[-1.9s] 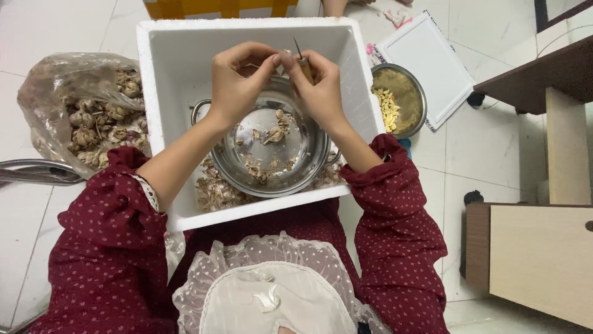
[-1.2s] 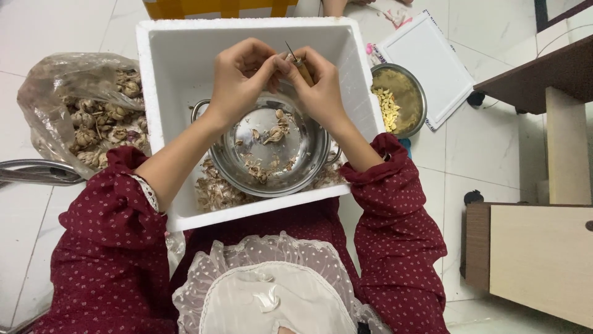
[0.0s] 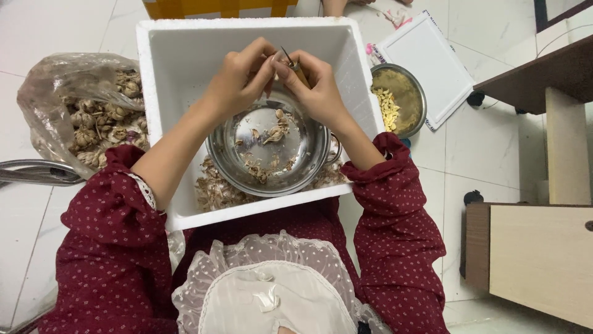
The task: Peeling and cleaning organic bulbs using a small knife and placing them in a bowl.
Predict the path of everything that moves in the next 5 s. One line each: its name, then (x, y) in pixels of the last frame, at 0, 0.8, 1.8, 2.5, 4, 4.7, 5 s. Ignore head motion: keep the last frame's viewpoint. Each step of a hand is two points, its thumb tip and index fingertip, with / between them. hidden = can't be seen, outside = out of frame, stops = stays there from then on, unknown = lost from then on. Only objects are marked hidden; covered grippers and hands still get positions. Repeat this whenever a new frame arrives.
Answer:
small wooden-handled knife: (294, 67) (310, 53) (306, 57) (308, 56) (301, 60) (313, 56) (314, 55)
left hand: (277, 61)/(277, 65) (283, 68)/(286, 51) (280, 69)/(284, 64) (279, 74)/(288, 59) (270, 63)/(270, 61) (282, 62)/(278, 76) (279, 55)/(279, 69)
right hand: (277, 67)/(277, 74) (296, 52)/(291, 63) (290, 58)/(285, 67) (292, 57)/(284, 61) (285, 64)/(282, 69) (292, 58)/(288, 62) (284, 60)/(289, 61)

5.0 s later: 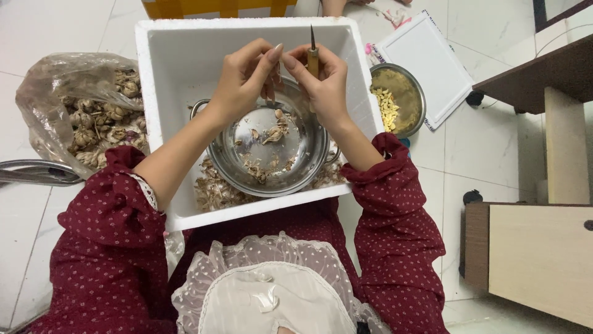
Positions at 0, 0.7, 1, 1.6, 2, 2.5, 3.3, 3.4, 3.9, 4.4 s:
small wooden-handled knife: (313, 54) (287, 58) (282, 59) (282, 62) stops
pale garlic clove: (279, 51) (271, 42) (267, 39) (265, 41) stops
left hand: (279, 54)/(279, 68) (266, 40)/(274, 48) (263, 34)/(270, 45) stops
right hand: (284, 59)/(289, 60) (286, 61)/(284, 29) (284, 68)/(278, 38) (281, 69)/(273, 38) (283, 66)/(274, 39) (280, 70)/(274, 40) (281, 69)/(273, 41) (280, 70)/(272, 40) (281, 68)/(274, 42) (283, 66)/(274, 40)

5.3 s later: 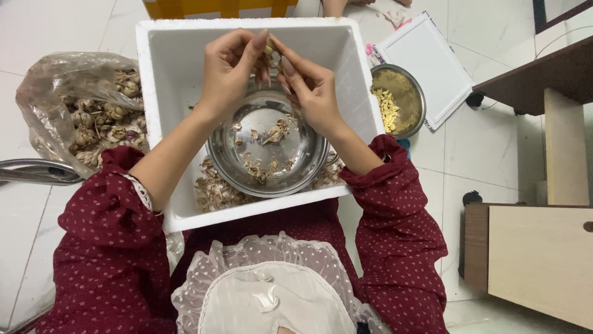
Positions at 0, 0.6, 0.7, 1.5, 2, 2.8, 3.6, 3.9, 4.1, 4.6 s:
pale garlic clove: (268, 47) (260, 44) (259, 45) (256, 50) (258, 51) (258, 52) (259, 53) (260, 50) (263, 47) (255, 39)
left hand: (265, 37)/(272, 53) (258, 29)/(261, 58) (258, 29)/(263, 57) (256, 31)/(263, 55) (257, 32)/(261, 58) (256, 30)/(261, 57) (261, 34)/(261, 60) (262, 35)/(264, 57) (260, 33)/(266, 53) (247, 26)/(259, 46)
right hand: (281, 67)/(276, 41) (279, 75)/(271, 48) (278, 77)/(270, 50) (282, 82)/(266, 53) (279, 75)/(268, 47) (275, 76)/(266, 47) (280, 79)/(268, 50) (279, 76)/(271, 47) (280, 66)/(273, 38) (283, 68)/(275, 39)

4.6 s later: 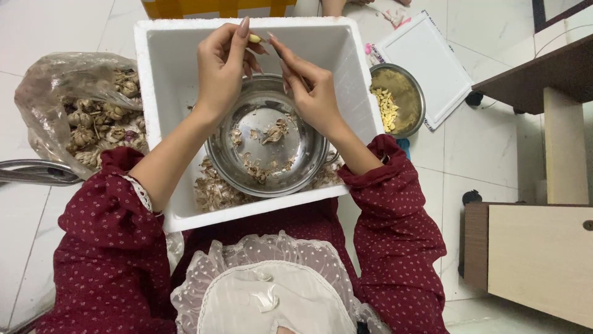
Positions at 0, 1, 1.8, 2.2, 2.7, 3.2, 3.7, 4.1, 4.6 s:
small wooden-handled knife: (282, 59) (301, 62) (359, 37) (489, 36) (466, 35) (295, 63) (287, 80) (287, 100) (291, 89)
partial garlic bulb: (273, 134) (273, 134) (273, 134) (284, 122) (287, 120) (277, 79) (274, 82) (283, 109) (290, 133)
left hand: (246, 25)/(258, 45) (260, 36)/(260, 36) (291, 90)/(289, 73) (266, 130)/(289, 117) (284, 127)/(283, 126) (275, 87)/(278, 71) (273, 92)/(266, 74) (243, 124)/(255, 116) (257, 108)/(262, 118)
right hand: (282, 67)/(274, 38) (282, 65)/(285, 51) (340, 28)/(342, 27) (473, 35)/(494, 22) (442, 19)/(453, 17) (277, 66)/(282, 51) (270, 82)/(270, 77) (282, 114)/(287, 113) (284, 128)/(287, 115)

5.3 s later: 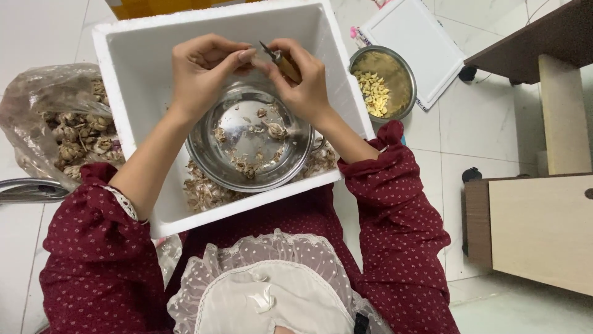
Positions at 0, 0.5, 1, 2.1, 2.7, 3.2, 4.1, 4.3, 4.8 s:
small wooden-handled knife: (276, 58) (280, 65) (283, 55) (279, 60) (285, 56) (280, 59) (257, 58) (258, 58) (260, 64)
small brownish garlic clove: (250, 56) (260, 61) (259, 60) (261, 66) (265, 68) (263, 65) (243, 47) stops
left hand: (251, 52)/(249, 50) (255, 61)/(254, 64) (257, 62)/(248, 56) (256, 65)/(255, 81) (251, 62)/(251, 80) (263, 73)/(257, 58) (238, 42)/(240, 45) (241, 45)/(242, 44) (242, 48)/(243, 46)
right hand: (264, 64)/(269, 50) (263, 68)/(262, 63) (265, 58)/(261, 63) (265, 62)/(266, 81) (270, 58)/(277, 78) (265, 61)/(262, 79) (266, 70)/(253, 43) stops

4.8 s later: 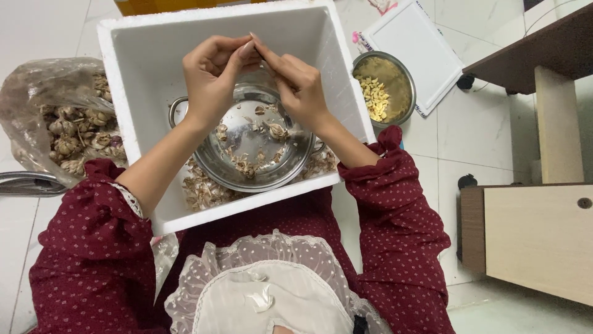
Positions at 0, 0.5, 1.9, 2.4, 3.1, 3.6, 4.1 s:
left hand: (251, 48)/(252, 46) (251, 47)/(252, 44) (256, 58)/(260, 48) (258, 66)/(263, 60) (259, 60)/(257, 46) (244, 105)/(268, 93) (261, 121)/(277, 111)

